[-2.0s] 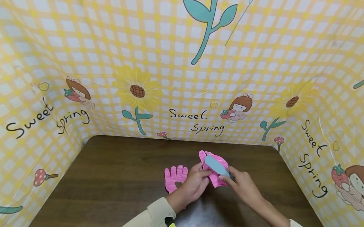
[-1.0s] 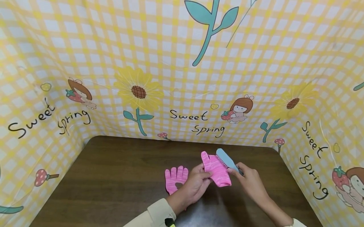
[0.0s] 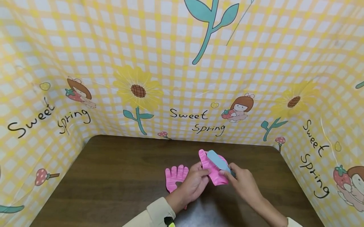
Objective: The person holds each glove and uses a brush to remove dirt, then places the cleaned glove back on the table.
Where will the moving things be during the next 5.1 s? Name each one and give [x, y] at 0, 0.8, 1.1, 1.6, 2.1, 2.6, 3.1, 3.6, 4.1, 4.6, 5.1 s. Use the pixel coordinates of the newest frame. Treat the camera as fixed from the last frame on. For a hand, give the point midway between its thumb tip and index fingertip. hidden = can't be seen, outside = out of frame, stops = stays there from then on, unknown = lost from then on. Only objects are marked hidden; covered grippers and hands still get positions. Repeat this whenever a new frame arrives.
light blue scrub brush: [222, 165] [228, 160] [234, 158] [220, 168] [223, 164] [228, 161] [221, 169] [223, 164] [228, 162] [237, 155] [222, 169]
right hand: [217, 172] [222, 167] [226, 165] [215, 174] [219, 170] [222, 167] [217, 174] [219, 171] [223, 168] [228, 163] [218, 174]

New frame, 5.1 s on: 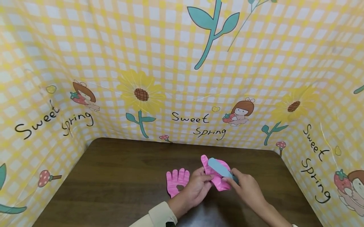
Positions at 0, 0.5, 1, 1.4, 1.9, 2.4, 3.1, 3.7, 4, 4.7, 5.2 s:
light blue scrub brush: [224, 172] [226, 165] [227, 164] [236, 162] [221, 173] [228, 167] [237, 162] [221, 174] [225, 169] [239, 162] [225, 173]
right hand: [219, 177] [221, 172] [222, 171] [229, 168] [217, 179] [222, 174] [229, 168] [216, 180] [220, 176] [231, 168] [220, 180]

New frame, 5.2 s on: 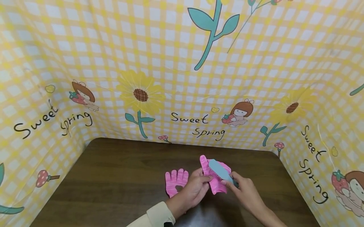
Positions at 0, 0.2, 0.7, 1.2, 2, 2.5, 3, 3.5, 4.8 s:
pink knit glove: [216, 175] [214, 174] [215, 173] [216, 173] [214, 175] [215, 174] [216, 173] [214, 174] [216, 167]
light blue scrub brush: [224, 173] [228, 168] [223, 170] [228, 166] [221, 173] [225, 169] [229, 166] [237, 157] [219, 159]
right hand: [219, 180] [220, 177] [218, 177] [222, 173] [218, 178] [220, 177] [222, 173] [229, 165] [212, 170]

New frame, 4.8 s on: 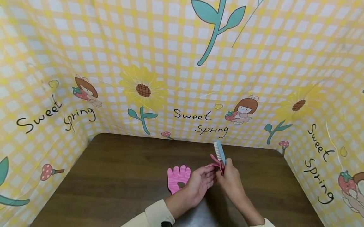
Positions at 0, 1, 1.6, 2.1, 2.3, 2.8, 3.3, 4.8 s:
pink knit glove: [218, 165] [213, 165] [214, 167] [211, 165] [209, 165] [205, 158] [214, 168] [215, 168]
light blue scrub brush: [222, 157] [234, 157] [233, 156] [240, 156] [246, 156] [239, 160] [223, 170] [226, 166]
left hand: [206, 166] [204, 167] [207, 169] [203, 165] [201, 162] [197, 156] [205, 165] [207, 165]
right hand: [214, 168] [215, 165] [215, 167] [232, 163] [239, 164] [233, 168] [220, 177] [222, 173]

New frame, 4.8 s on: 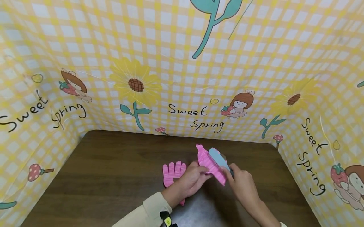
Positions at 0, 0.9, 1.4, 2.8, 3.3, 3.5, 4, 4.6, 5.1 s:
light blue scrub brush: [222, 162] [228, 161] [238, 159] [230, 161] [221, 168] [225, 164] [231, 161] [219, 168] [226, 162]
right hand: [218, 169] [223, 166] [231, 163] [224, 169] [218, 174] [221, 173] [225, 168] [216, 176] [222, 170]

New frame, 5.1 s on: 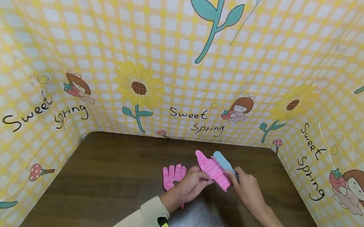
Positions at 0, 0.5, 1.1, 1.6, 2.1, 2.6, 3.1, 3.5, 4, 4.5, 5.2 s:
light blue scrub brush: [226, 165] [234, 162] [223, 169] [228, 167] [231, 165] [220, 173] [228, 167] [229, 167] [225, 170] [223, 171] [227, 167]
right hand: [222, 173] [228, 168] [220, 177] [223, 173] [226, 173] [218, 180] [223, 175] [225, 173] [221, 178] [220, 179] [224, 174]

